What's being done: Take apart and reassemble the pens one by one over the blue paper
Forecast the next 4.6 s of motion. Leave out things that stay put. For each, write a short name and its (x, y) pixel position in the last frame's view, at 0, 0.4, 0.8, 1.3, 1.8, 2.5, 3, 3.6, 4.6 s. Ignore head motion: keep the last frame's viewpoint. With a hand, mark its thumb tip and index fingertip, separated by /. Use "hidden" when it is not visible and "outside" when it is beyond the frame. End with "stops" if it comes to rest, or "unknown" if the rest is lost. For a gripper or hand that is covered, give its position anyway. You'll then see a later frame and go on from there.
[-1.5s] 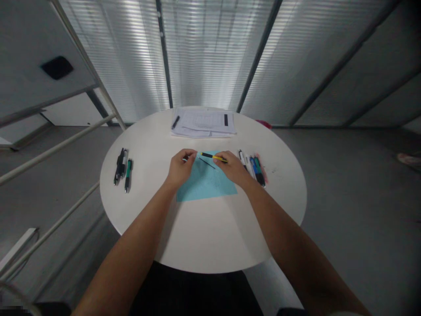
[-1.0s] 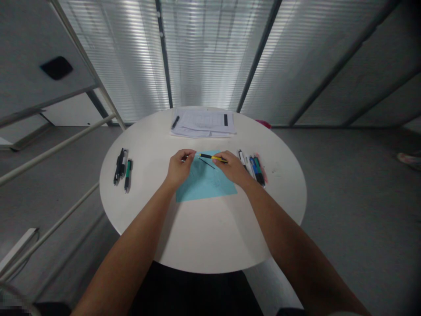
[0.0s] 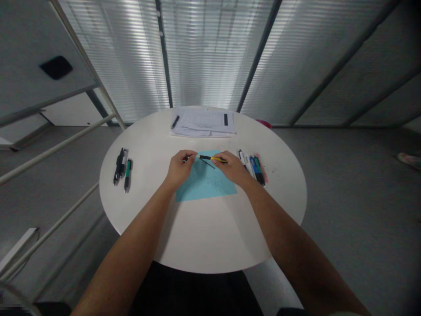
yellow pen barrel with black grip: (213, 159) (212, 160) (213, 159) (221, 151) (224, 150) (220, 161) (217, 166) (213, 168) (215, 162)
thin dark ink refill: (207, 163) (207, 163) (207, 163) (207, 163) (207, 163) (207, 163) (204, 164) (204, 165) (205, 151)
left hand: (194, 156)/(197, 155) (196, 156)/(195, 153) (196, 156)/(195, 148) (187, 156)/(188, 149) (172, 153)/(174, 151) (171, 153)/(173, 151) (172, 153)/(174, 152) (172, 153)/(174, 152) (201, 162)/(206, 160)
right hand: (213, 160)/(212, 160) (212, 162)/(210, 161) (212, 161)/(210, 160) (219, 151)/(219, 151) (221, 152)/(222, 151) (215, 164)/(216, 164) (214, 167)/(215, 167) (220, 167)/(217, 168) (212, 163)/(208, 162)

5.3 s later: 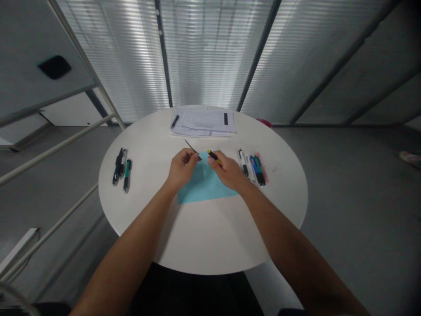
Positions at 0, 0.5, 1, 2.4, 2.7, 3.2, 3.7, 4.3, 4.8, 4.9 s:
yellow pen barrel with black grip: (217, 159) (214, 162) (214, 162) (222, 150) (221, 151) (219, 154) (219, 158) stops
small pen spring: hidden hidden hidden hidden hidden hidden (186, 153) (195, 152) (202, 157) (202, 157)
left hand: (199, 155)/(198, 157) (195, 151)/(192, 153) (196, 152)/(193, 154) (178, 159)/(181, 150) (182, 163)/(187, 156) (183, 160)/(184, 161) (184, 154)/(185, 153) (194, 154)/(194, 152) (201, 158)/(200, 158) (200, 158)/(200, 157)
right hand: (209, 161)/(208, 158) (209, 163)/(202, 155) (209, 164)/(202, 158) (221, 152)/(216, 150) (219, 153)/(214, 151) (216, 156)/(212, 154) (213, 159)/(210, 157) (212, 160)/(207, 156) stops

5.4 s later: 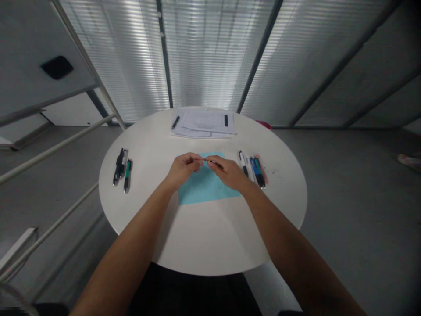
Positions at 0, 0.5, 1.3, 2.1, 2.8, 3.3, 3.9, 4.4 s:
right hand: (210, 164)/(203, 161) (210, 165)/(203, 163) (208, 168)/(202, 166) (209, 171)/(206, 165) (209, 166)/(207, 164) (209, 167)/(208, 167) (209, 167)/(208, 166) (210, 167)/(211, 164)

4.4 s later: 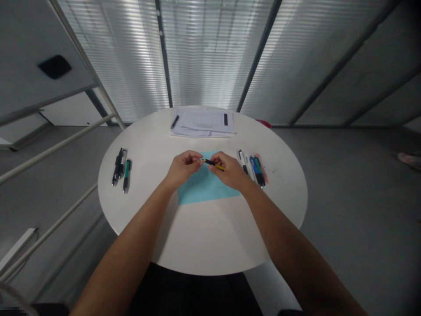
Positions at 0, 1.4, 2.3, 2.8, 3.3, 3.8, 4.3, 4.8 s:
silver cone pen tip: hidden (187, 171) (186, 162) (186, 157) (193, 156) (198, 159) (201, 159) (202, 162)
left hand: (205, 162)/(203, 159) (187, 160)/(190, 155) (191, 164)/(190, 162) (187, 157)/(188, 156) (197, 157)/(197, 155) (198, 158)/(200, 155) (200, 160)/(201, 157) (203, 161)/(203, 160)
right hand: (209, 167)/(211, 164) (210, 162)/(209, 163) (210, 164)/(208, 164) (211, 163)/(206, 162) (213, 162)/(204, 157) (211, 162)/(205, 154) (212, 162)/(201, 158) (211, 163)/(202, 159)

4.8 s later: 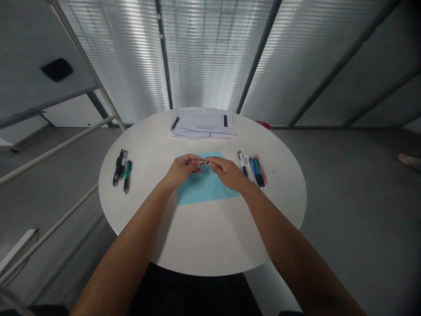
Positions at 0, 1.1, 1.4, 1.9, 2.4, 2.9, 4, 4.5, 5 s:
silver cone pen tip: (202, 163) (203, 165) (203, 165) (203, 165) (203, 165) (201, 162) (198, 158) (195, 157) (193, 156)
left hand: (202, 163)/(202, 161) (204, 166)/(203, 164) (205, 166)/(203, 164) (204, 165)/(202, 166) (205, 167)/(205, 165) (202, 161)/(202, 162) (198, 159)/(199, 158) (195, 156)/(195, 158) (194, 154)/(193, 157)
right hand: (210, 164)/(201, 160) (208, 168)/(201, 164) (207, 168)/(204, 166) (206, 169)/(205, 167) (208, 168)/(206, 170) (209, 166)/(204, 164) (208, 166)/(209, 162) stops

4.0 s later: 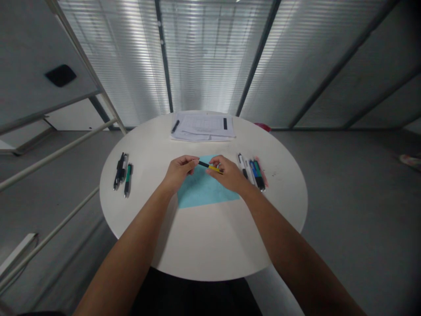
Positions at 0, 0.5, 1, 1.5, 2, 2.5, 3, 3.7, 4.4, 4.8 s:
yellow pen barrel with black grip: (210, 167) (209, 164) (207, 164) (205, 164) (205, 163) (214, 159) (221, 162) (232, 159) (230, 160) (221, 168)
silver cone pen tip: (198, 162) (195, 160) (193, 159) (190, 158) (188, 157) (197, 160) (206, 173) (214, 171) (211, 169) (209, 178)
left hand: (199, 162)/(199, 161) (195, 159)/(195, 161) (194, 157)/(193, 160) (191, 155)/(190, 158) (190, 155)/(187, 158) (197, 161)/(196, 162) (207, 174)/(206, 172) (190, 168)/(192, 168) stops
right hand: (208, 169)/(209, 165) (209, 167)/(208, 168) (212, 165)/(208, 165) (211, 166)/(210, 165) (210, 166)/(211, 164) (238, 144)/(224, 154) (243, 142)/(227, 159) (246, 139)/(234, 153) (216, 161)/(216, 161) (211, 171)/(209, 176)

